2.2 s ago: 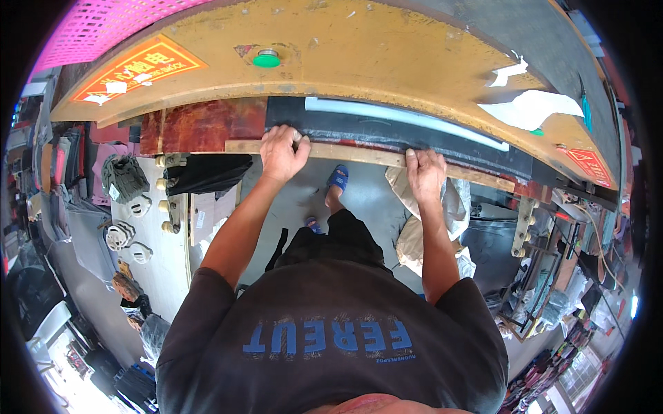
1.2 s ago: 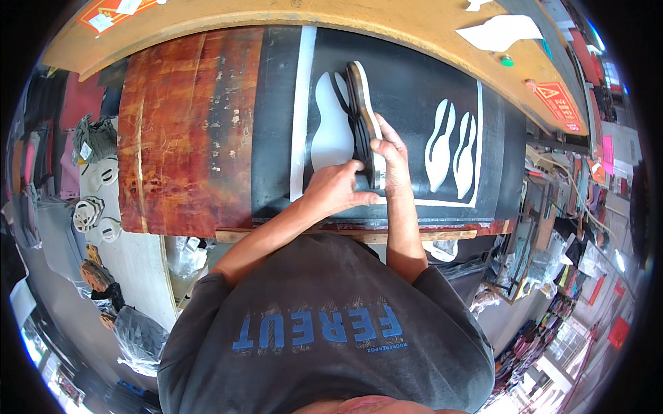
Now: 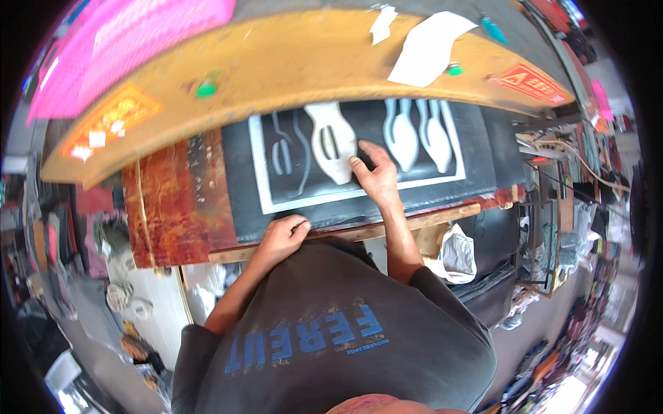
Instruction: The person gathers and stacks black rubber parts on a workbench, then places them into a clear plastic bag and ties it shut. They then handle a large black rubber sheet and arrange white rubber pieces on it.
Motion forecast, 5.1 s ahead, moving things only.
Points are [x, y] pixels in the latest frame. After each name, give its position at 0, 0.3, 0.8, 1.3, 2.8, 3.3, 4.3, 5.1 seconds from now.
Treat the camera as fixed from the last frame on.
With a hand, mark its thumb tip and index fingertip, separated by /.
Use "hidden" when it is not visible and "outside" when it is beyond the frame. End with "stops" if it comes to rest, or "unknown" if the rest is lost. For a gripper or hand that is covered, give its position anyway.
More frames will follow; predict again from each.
sliding wooden press table with black mat: [321, 181] [326, 153] [339, 135] [314, 130] [326, 184] stops
white sole-shaped cutting die: [333, 140] [326, 113] hidden hidden [364, 164] [402, 152] [404, 164] [377, 170]
left hand: [308, 225]/[304, 226] [308, 176]/[305, 176] [300, 137]/[298, 138] [304, 135]/[301, 136] [354, 207]/[351, 218] [344, 208]/[336, 224] [426, 215]/[396, 197] [398, 219]/[375, 188]
right hand: [355, 157]/[365, 140] [422, 96]/[440, 85] [423, 105]/[433, 92] [353, 127]/[356, 128] [361, 170]/[358, 148] [419, 153]/[394, 144] [396, 125]/[371, 113] [359, 121]/[358, 116]

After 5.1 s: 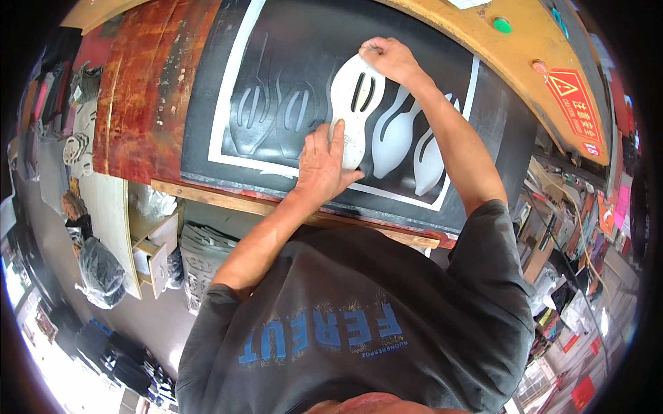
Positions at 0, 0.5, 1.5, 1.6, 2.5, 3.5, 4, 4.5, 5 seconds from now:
sliding wooden press table with black mat: [300, 109] [300, 109] [332, 84] [333, 81] [329, 79] [320, 118] stops
white sole-shaped cutting die: [354, 109] [361, 108] [371, 36] [371, 36] [371, 36] [353, 140] [396, 237] [429, 241] [424, 221]
bunch of black slotted rubber cutouts: hidden hidden hidden hidden hidden hidden [389, 218] [412, 216] [297, 100]
left hand: [354, 173]/[341, 126] [351, 173]/[349, 126] [309, 108]/[310, 102] [314, 90]/[313, 87] [319, 84]/[317, 81] [328, 100]/[345, 91] [360, 238]/[399, 198] [389, 207]/[400, 199] [271, 67]/[286, 72]
right hand: [361, 51]/[365, 48] [375, 51]/[377, 47] [455, 87]/[469, 89] [460, 67]/[482, 69] [378, 96]/[379, 97] [358, 97]/[417, 77] [367, 234]/[433, 211] [388, 233]/[442, 206] [430, 226]/[456, 197]

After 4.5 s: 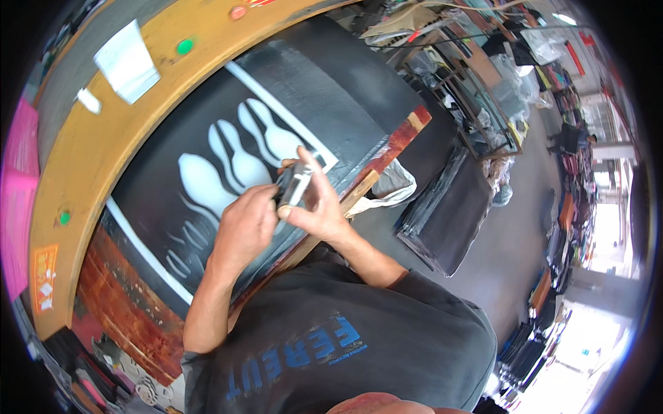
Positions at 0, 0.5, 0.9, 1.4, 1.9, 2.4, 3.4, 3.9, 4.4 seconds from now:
white sole-shaped cutting die: [298, 184] [296, 175] [361, 94] [323, 94] [321, 88] [317, 81] stops
bunch of black slotted rubber cutouts: [286, 184] [183, 215] [159, 287] [168, 298] [178, 294] [149, 232] [166, 240] [136, 195] [169, 215]
left hand: [264, 202]/[267, 188] [150, 220]/[159, 212] [136, 297]/[137, 286] [152, 317]/[152, 305] [162, 311]/[165, 301] [137, 258]/[146, 249] [191, 260]/[195, 256] [185, 263]/[192, 252] [194, 238]/[191, 238]
right hand: [281, 215]/[299, 149] [307, 170]/[318, 126] [352, 69]/[356, 55] [300, 97]/[292, 73] [337, 94]/[332, 81] [151, 233]/[148, 228] [188, 236]/[175, 232] [130, 178]/[140, 183] [197, 215]/[186, 215]

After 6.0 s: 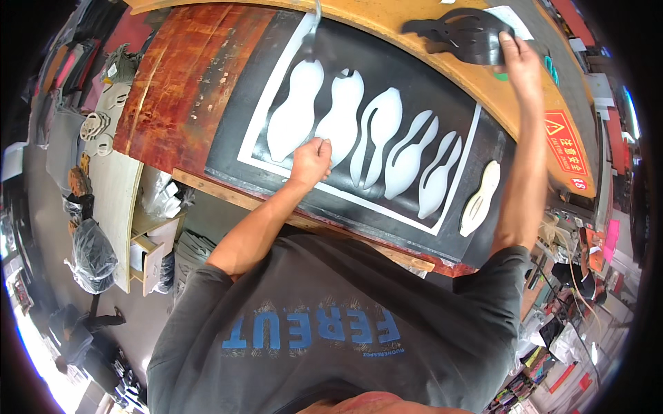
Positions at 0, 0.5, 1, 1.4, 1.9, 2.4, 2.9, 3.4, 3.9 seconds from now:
large black rubber sheet: [373, 114] [373, 114] [373, 114] [373, 114] [373, 114] [373, 114] [373, 114] [366, 130] [353, 166]
bunch of black slotted rubber cutouts: [466, 36] [350, 80] [233, 100] [182, 130] [207, 151] [146, 91] [163, 102] stops
left hand: [330, 143]/[332, 155] [365, 148]/[298, 53] [225, 139]/[181, 87] [169, 130]/[184, 119] [197, 153]/[206, 154] [138, 108]/[146, 101] [264, 171]/[270, 146] [254, 173]/[259, 166] [256, 195]/[253, 177]
right hand: [501, 31]/[495, 39] [340, 42]/[343, 28] [199, 74]/[216, 75] [174, 182]/[171, 153] [205, 140]/[206, 143] [158, 109]/[170, 93] [399, 221]/[422, 198] [410, 238]/[412, 211] [396, 272]/[405, 261]

